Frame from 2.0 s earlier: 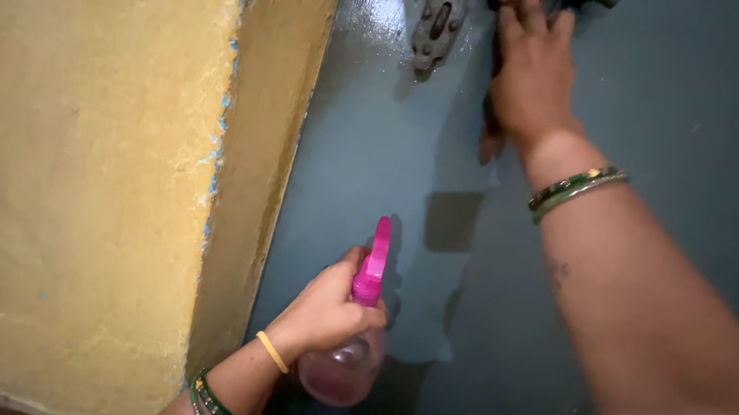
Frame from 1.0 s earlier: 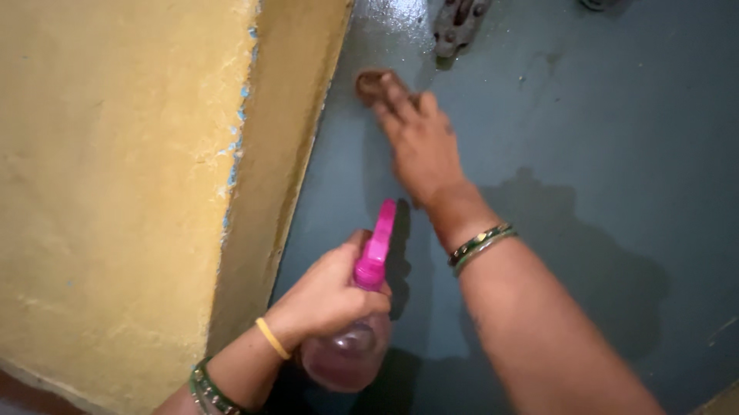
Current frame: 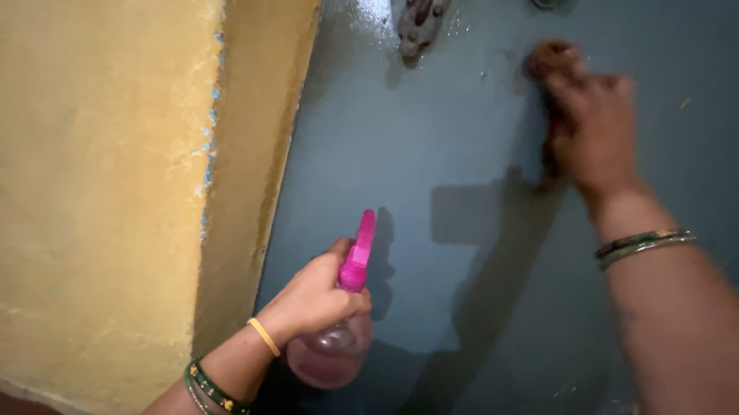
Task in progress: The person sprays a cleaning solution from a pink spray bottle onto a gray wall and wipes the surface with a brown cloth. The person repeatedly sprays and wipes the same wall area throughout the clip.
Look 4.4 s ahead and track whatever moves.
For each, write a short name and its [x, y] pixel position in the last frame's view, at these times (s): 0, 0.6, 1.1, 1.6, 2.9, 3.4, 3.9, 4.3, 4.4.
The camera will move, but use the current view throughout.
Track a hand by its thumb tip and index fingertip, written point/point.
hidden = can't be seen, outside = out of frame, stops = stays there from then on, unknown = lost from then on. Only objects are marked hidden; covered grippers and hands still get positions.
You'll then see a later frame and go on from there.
pink spray bottle: [345, 302] [346, 301] [375, 255] [395, 257] [353, 321] [338, 327] [329, 335] stops
brown cloth: [553, 69] [561, 89] [510, 135] [494, 142] [517, 148] [522, 136] [370, 190] [396, 56] [370, 56]
left hand: [363, 301]/[359, 256] [364, 299]/[365, 254] [402, 259]/[393, 225] [423, 264]/[411, 225] [375, 320]/[376, 262] [359, 328]/[361, 271] [343, 339]/[346, 266] [333, 341]/[343, 266] [333, 343]/[342, 267]
right hand: [569, 121]/[552, 84] [564, 144]/[556, 110] [521, 183]/[508, 146] [510, 199]/[492, 152] [516, 194]/[513, 157] [515, 192]/[511, 146] [412, 221]/[376, 184] [407, 111]/[383, 60] [391, 122]/[365, 73]

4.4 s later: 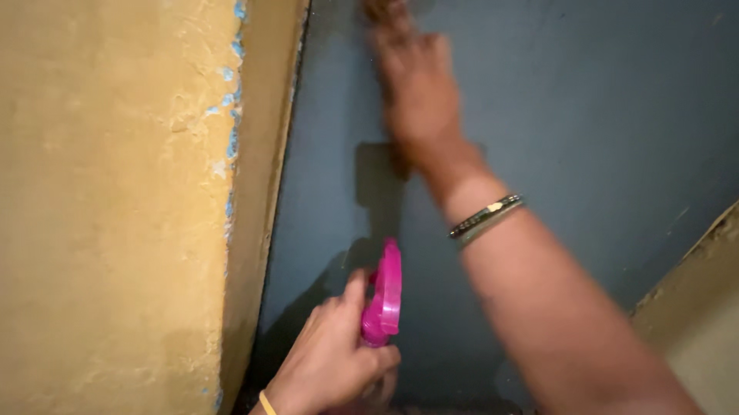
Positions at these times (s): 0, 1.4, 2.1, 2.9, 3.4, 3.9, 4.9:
pink spray bottle: [373, 345] [382, 340] [370, 343] [356, 336] [348, 341] [362, 349] [364, 350]
brown cloth: [383, 14] [495, 142] [369, 213] hidden hidden [523, 103] [385, 257]
left hand: [388, 351]/[372, 265] [405, 349]/[395, 293] [392, 345]/[384, 288] [378, 341]/[373, 303] [370, 341]/[367, 283] [381, 354]/[371, 304] [380, 358]/[376, 313]
right hand: [404, 95]/[377, 37] [517, 111]/[518, 90] [399, 246]/[377, 217] unknown

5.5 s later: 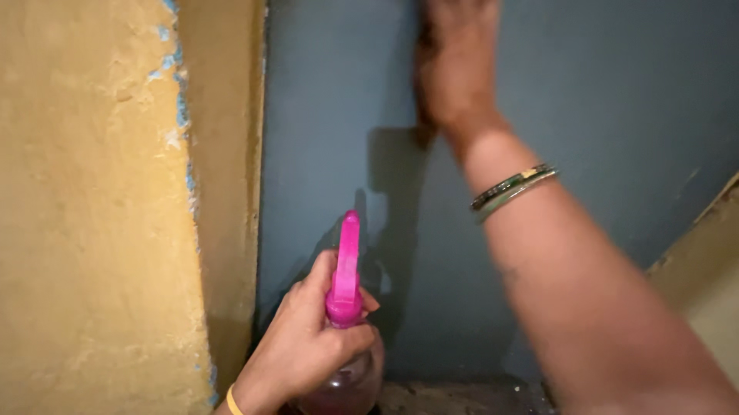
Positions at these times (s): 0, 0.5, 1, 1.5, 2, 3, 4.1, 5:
pink spray bottle: [344, 323] [337, 327] [350, 335] [357, 332] [360, 336] [327, 328] [327, 320] [325, 320]
brown cloth: [424, 58] [280, 197] [506, 57] [560, 102] [534, 131] [278, 210] [478, 197] [342, 260]
left hand: [365, 330]/[353, 288] [361, 334]/[352, 279] [368, 346]/[366, 272] [373, 342]/[374, 273] [380, 344]/[377, 293] [349, 333]/[344, 275] [350, 325]/[343, 250] [345, 325]/[342, 253]
right hand: [445, 57]/[427, 15] [327, 218]/[297, 196] [500, 78]/[495, 20] [563, 149]/[551, 104] [532, 177]/[526, 140] [305, 262]/[284, 215] [461, 233]/[473, 200] [365, 298]/[340, 269]

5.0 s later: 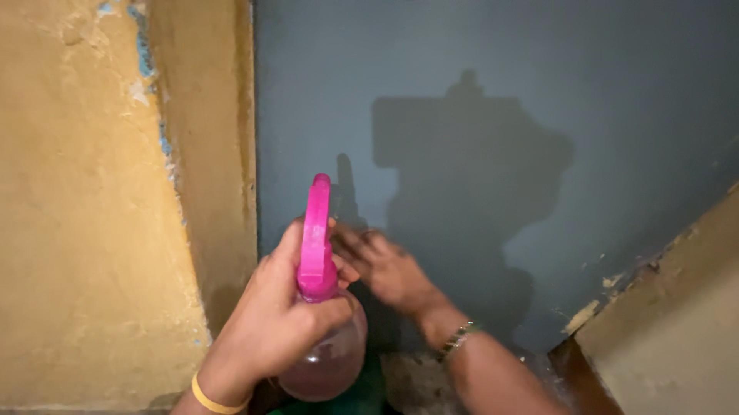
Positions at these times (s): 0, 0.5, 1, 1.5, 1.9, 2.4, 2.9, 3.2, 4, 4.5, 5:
pink spray bottle: [319, 296] [323, 300] [327, 297] [319, 303] [326, 306] [326, 308] [327, 308] [318, 303] [275, 296] [294, 304] [305, 306]
brown cloth: [341, 234] [515, 191] [327, 159] outside [542, 17] [594, 99] [530, 100] [402, 51] [463, 174] [488, 227] [476, 272]
left hand: [340, 300]/[335, 226] [346, 306]/[340, 225] [352, 303]/[343, 240] [341, 310]/[334, 252] [346, 311]/[343, 254] [346, 313]/[342, 241] [350, 315]/[347, 244] [346, 308]/[336, 228] [307, 302]/[294, 213] [319, 312]/[311, 232] [333, 314]/[322, 237]
right hand: [365, 272]/[338, 243] [502, 220]/[512, 189] [353, 209]/[330, 170] [387, 47]/outside outside [580, 127]/[605, 80] [516, 130]/[540, 80] [404, 117]/[396, 66] [331, 313]/[309, 295] [499, 248]/[487, 223] [468, 285]/[479, 260]

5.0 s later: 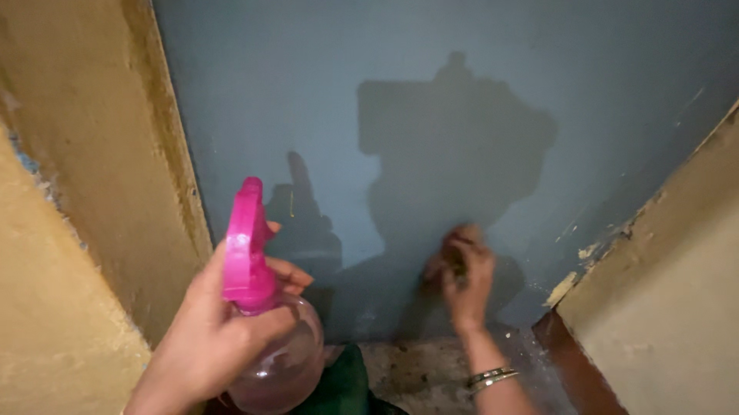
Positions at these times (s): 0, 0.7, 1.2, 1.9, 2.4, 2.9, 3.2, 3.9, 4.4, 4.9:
pink spray bottle: [257, 305] [223, 284] [222, 293] [267, 305] [261, 312] [262, 314] [268, 313] [261, 312] [270, 303] [284, 301]
brown cloth: [454, 254] [375, 275] [314, 291] [442, 22] outside outside outside outside outside outside
left hand: [287, 312]/[274, 231] [258, 288]/[243, 204] [253, 300]/[238, 211] [298, 307]/[286, 218] [283, 321]/[281, 245] [284, 326]/[282, 237] [290, 327]/[285, 243] [289, 323]/[278, 250] [295, 314]/[287, 244] [307, 299]/[294, 227]
right hand: [446, 267]/[455, 241] [249, 299]/[222, 270] [342, 308]/[318, 292] [447, 30]/outside [288, 3]/outside outside outside outside outside outside

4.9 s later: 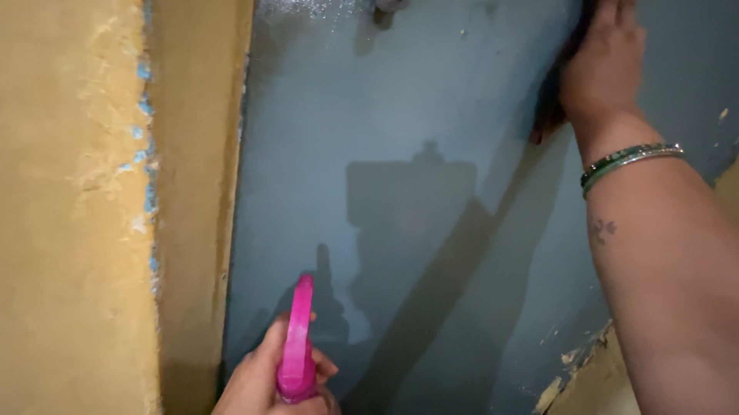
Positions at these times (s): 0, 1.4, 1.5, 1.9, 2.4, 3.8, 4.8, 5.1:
pink spray bottle: [298, 380] [289, 387] [287, 386] [284, 393] [286, 396] [295, 399] [295, 392] [295, 391]
brown cloth: [560, 75] [422, 54] [377, 52] [323, 93] hidden [384, 31] [410, 48] [276, 120]
left hand: [321, 380]/[313, 307] [313, 402]/[307, 318] [309, 400]/[308, 323] [310, 407]/[297, 304] outside/[299, 310] outside/[310, 315] [311, 406]/[315, 330] [317, 407]/[315, 324]
right hand: [595, 54]/[606, 2] [421, 133]/[423, 70] [383, 126]/[378, 63] outside/[319, 11] unknown

